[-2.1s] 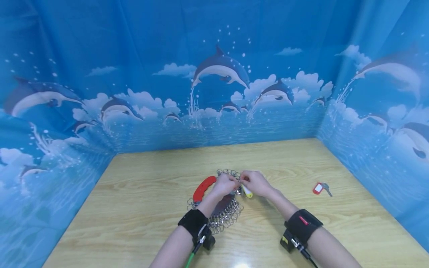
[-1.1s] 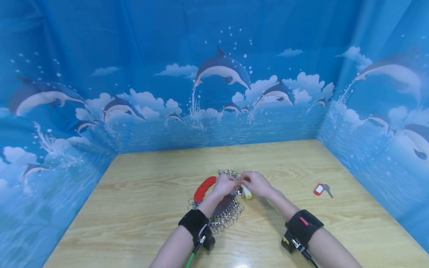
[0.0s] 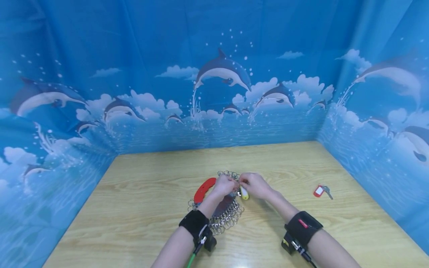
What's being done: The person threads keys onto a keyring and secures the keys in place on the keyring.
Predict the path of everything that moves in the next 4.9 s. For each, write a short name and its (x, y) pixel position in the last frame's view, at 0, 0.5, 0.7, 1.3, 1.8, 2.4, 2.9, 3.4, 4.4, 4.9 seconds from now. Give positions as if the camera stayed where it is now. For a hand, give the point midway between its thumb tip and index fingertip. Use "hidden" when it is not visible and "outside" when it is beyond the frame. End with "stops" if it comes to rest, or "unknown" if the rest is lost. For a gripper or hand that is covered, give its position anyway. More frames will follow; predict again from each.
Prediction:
key with yellow tag: (244, 193) (245, 193) (244, 194) (244, 193) (244, 193) (244, 194) (245, 194) (244, 194) (252, 205) (252, 205)
left hand: (237, 187) (237, 190) (236, 189) (237, 188) (236, 188) (235, 188) (235, 190) (235, 189) (218, 175) (219, 173)
right hand: (239, 184) (241, 184) (240, 184) (239, 185) (239, 184) (238, 185) (239, 185) (239, 185) (248, 195) (283, 180)

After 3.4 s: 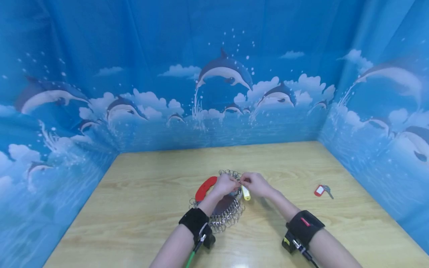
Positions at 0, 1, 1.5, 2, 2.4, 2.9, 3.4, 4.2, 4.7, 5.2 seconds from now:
key with yellow tag: (245, 193) (253, 204) stops
key with red tag and white label: (322, 191) (322, 191) (322, 191) (319, 190) (317, 192) (315, 192) (314, 188) (302, 177) (292, 171) (276, 168)
left hand: (236, 188) (219, 174) (220, 172) (221, 174) (221, 175) (217, 173) (216, 174) (216, 173) (215, 173) (219, 173)
right hand: (240, 184) (249, 194) (284, 179) (320, 185) (318, 188) (315, 187) (315, 183) (305, 171) (293, 164) (278, 162)

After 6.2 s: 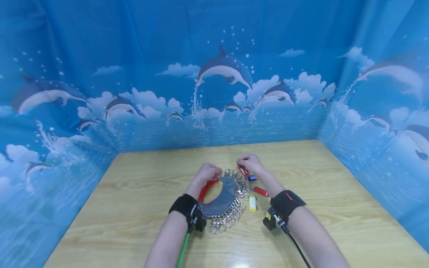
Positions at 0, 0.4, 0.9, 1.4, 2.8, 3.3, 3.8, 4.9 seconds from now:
key with red tag and white label: (243, 171) (233, 173) (229, 179) stops
right hand: (237, 162) (226, 165) (224, 170) stops

